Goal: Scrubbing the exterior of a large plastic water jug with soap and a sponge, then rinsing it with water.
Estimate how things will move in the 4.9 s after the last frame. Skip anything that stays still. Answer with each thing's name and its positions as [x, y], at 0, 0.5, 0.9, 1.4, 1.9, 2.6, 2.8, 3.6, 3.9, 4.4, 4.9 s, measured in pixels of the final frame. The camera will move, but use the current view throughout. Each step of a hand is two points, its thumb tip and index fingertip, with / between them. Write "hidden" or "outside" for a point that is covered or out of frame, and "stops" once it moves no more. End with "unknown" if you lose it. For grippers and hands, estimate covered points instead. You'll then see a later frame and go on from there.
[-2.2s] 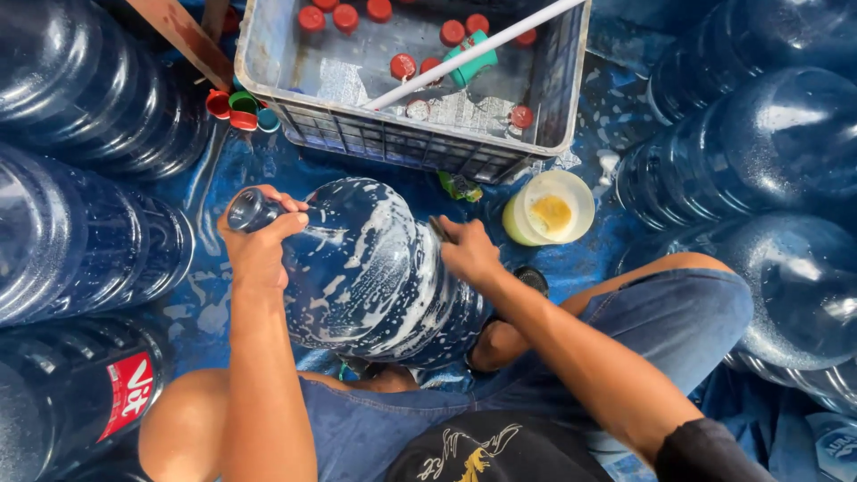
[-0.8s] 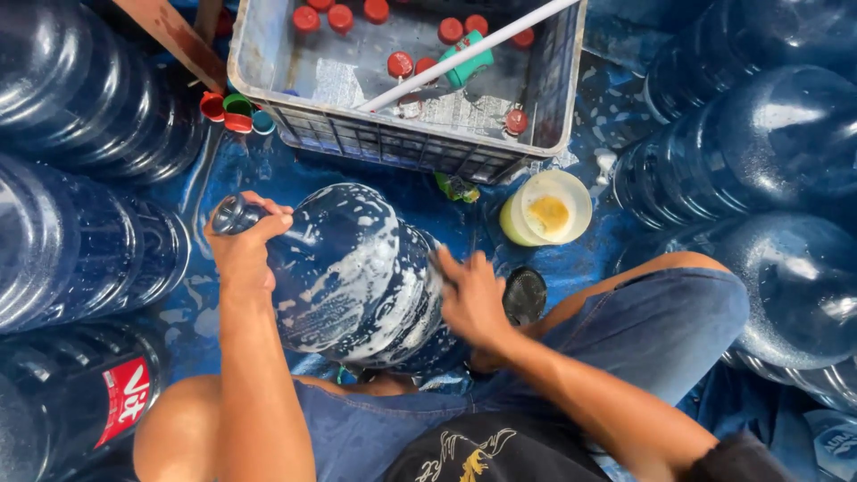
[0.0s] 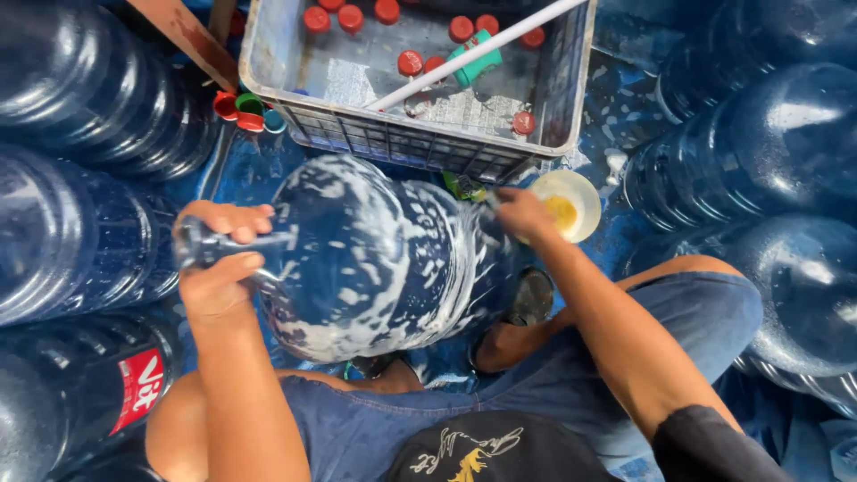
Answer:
large blue plastic water jug: [375, 261] [431, 277] [474, 282] [399, 268] [388, 253] [352, 242] [353, 254] [366, 266] [353, 262] [346, 258] [348, 256]
small scrub brush: [493, 201] [557, 154] [521, 151] [550, 206] [533, 205] [462, 231] [460, 268] [458, 238] [453, 256] stops
left hand: [260, 270]/[223, 231] [285, 250]/[302, 229] [363, 230]/[368, 244] [400, 243]/[361, 172] [381, 222]/[349, 179] [380, 234]/[307, 164] [376, 250]/[308, 175] [387, 279]/[340, 188] [382, 264]/[343, 187] [390, 255]/[361, 185] [391, 252]/[382, 199]
right hand: [503, 210]/[497, 193] [560, 162]/[552, 155] [529, 153]/[529, 155] [550, 209]/[569, 200] [533, 206]/[547, 206] [462, 259]/[468, 218] [461, 294]/[465, 255] [465, 259]/[464, 223] [455, 279]/[457, 243] [454, 286]/[460, 238] [459, 278]/[466, 239]

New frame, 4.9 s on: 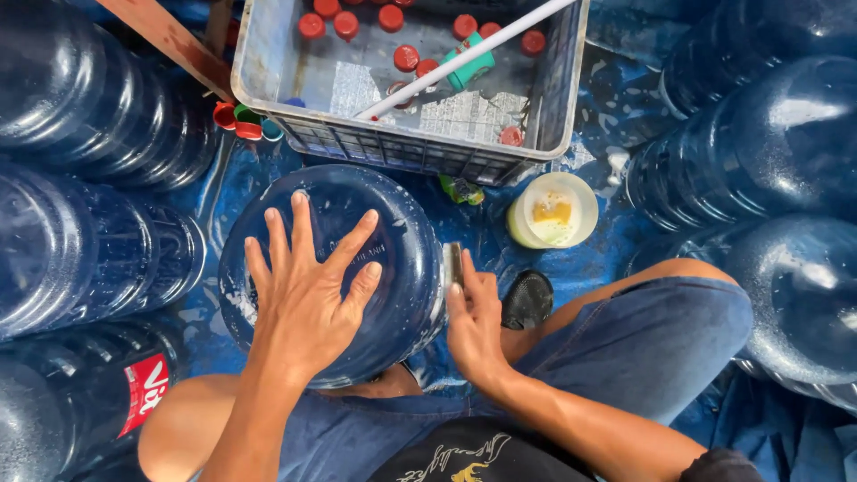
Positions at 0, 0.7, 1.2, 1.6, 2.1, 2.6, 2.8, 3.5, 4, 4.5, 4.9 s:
large blue plastic water jug: [335, 274] [333, 277] [337, 279] [345, 278] [349, 280] [360, 296] [358, 314] [336, 318] [335, 290] [354, 282] [350, 268]
small scrub brush: [453, 266] [446, 264] [449, 259] [449, 244] [453, 257] [449, 227] [432, 213] [416, 189] [454, 239] [452, 257] [432, 288]
left hand: [377, 270]/[369, 217] [370, 266]/[345, 212] [373, 274]/[356, 218] [382, 277]/[375, 227] [389, 282]/[387, 231] [414, 327]/[414, 256] [415, 355]/[419, 279] [383, 359]/[279, 252] [307, 282]/[240, 220] [356, 237]/[277, 187] [343, 226]/[270, 178]
right hand: [452, 291]/[461, 252] [442, 296]/[453, 247] [453, 282]/[454, 246] [453, 270]/[451, 232] [455, 278]/[457, 248] [459, 249]/[451, 224] [454, 230]/[431, 205] [429, 204]/[415, 175] [461, 271]/[463, 225] [446, 284]/[455, 245] [429, 320]/[440, 269]

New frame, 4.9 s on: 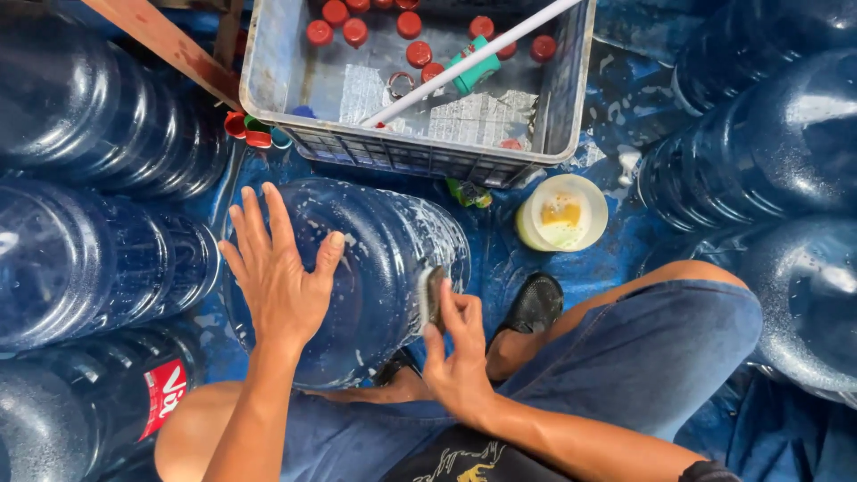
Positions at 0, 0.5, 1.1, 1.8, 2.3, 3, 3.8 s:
small scrub brush: [431, 297] [422, 258] [413, 309] [417, 278] [429, 294] [428, 301] [419, 308]
left hand: [340, 237]/[267, 189] [345, 249]/[284, 194] [336, 245]/[291, 197] [340, 255]/[304, 197] [340, 253]/[302, 202] [344, 261]/[306, 208] [316, 242]/[273, 203]
right hand: [429, 330]/[439, 279] [426, 296]/[424, 243] [411, 338]/[422, 279] [423, 306]/[420, 258] [434, 322]/[433, 276] [433, 330]/[433, 282] [418, 336]/[426, 285]

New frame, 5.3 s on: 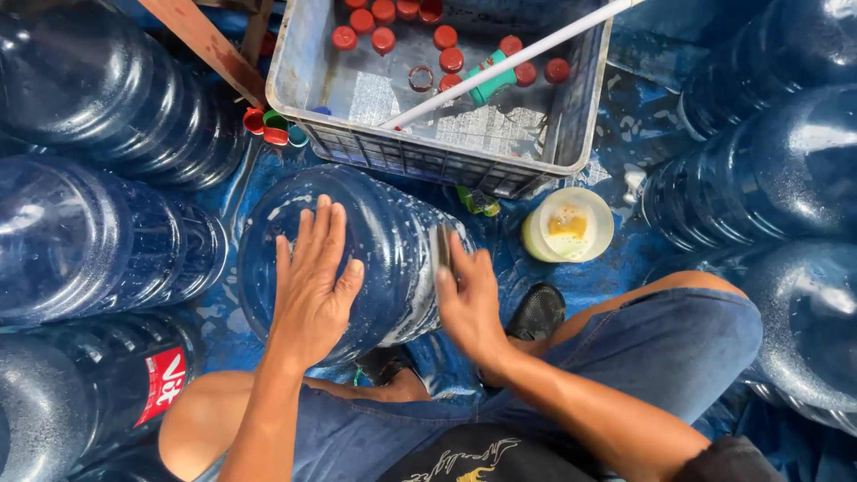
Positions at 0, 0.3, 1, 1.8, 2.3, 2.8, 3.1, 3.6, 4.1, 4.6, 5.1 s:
large blue plastic water jug: [355, 264] [360, 261] [356, 262] [359, 263] [357, 264] [356, 261] [359, 261] [362, 266] [365, 267] [376, 270] [375, 266]
small scrub brush: [442, 250] [422, 316] [444, 240] [441, 278] [456, 257] [455, 239] [440, 263] [440, 231] [455, 234] [453, 217] [458, 213]
left hand: [360, 264]/[339, 210] [366, 264]/[351, 210] [360, 263]/[363, 217] [359, 273]/[345, 212] [371, 277]/[341, 212] [378, 276]/[341, 214] [376, 267]/[342, 207] [373, 271]/[345, 211] [375, 272]/[346, 211] [390, 294]/[378, 221] [389, 276]/[379, 220]
right hand: [443, 272]/[448, 233] [424, 348]/[425, 295] [445, 268]/[454, 220] [443, 307]/[443, 257] [450, 277]/[465, 237] [455, 267]/[461, 224] [438, 287]/[450, 239] [444, 260]/[448, 212] [461, 254]/[468, 219] [453, 233]/[451, 203] [462, 221]/[462, 197]

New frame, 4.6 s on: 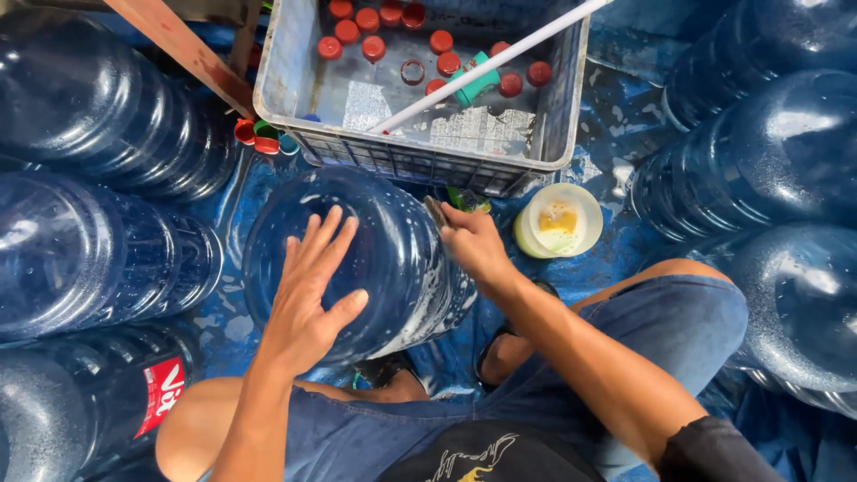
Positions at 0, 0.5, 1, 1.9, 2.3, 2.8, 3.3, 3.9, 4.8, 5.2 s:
small scrub brush: [437, 214] [440, 209] [427, 208] [443, 290] [437, 291] [433, 243] [425, 211] [441, 294] [446, 284] [432, 206]
left hand: [372, 288]/[358, 218] [370, 271]/[359, 217] [371, 271]/[353, 210] [355, 262]/[345, 208] [357, 279]/[338, 214] [361, 267]/[348, 211] [365, 277]/[356, 218] [348, 270]/[341, 217] [353, 257]/[336, 216] [381, 284]/[379, 228]
right hand: [436, 229]/[434, 200] [444, 217]/[444, 193] [438, 229]/[442, 193] [443, 316]/[448, 263] [441, 319]/[440, 275] [430, 265]/[440, 222] [433, 235]/[431, 192] [442, 318]/[443, 270] [441, 304]/[450, 261] [449, 231]/[440, 197]

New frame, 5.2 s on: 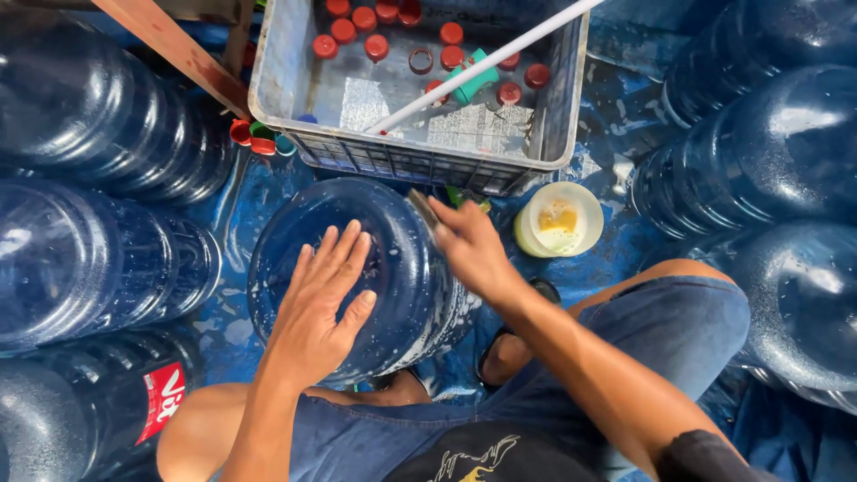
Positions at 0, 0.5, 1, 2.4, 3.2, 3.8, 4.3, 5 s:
large blue plastic water jug: [362, 278] [369, 283] [379, 293] [388, 266] [380, 273] [378, 271] [374, 274] [380, 279]
small scrub brush: [423, 210] [460, 223] [536, 237] [457, 259] [474, 280] [488, 272] [444, 327] [452, 278]
left hand: [374, 292]/[370, 235] [397, 297]/[389, 238] [418, 314]/[368, 254] [417, 277]/[373, 217] [398, 293]/[367, 227] [393, 291]/[365, 225] [399, 283]/[380, 228] [410, 291]/[390, 232]
right hand: [441, 235]/[430, 201] [470, 242]/[462, 221] [536, 241]/[537, 236] [516, 306]/[458, 257] [471, 328]/[480, 279] [489, 310]/[491, 265] [477, 361]/[436, 325] [507, 314]/[447, 271]

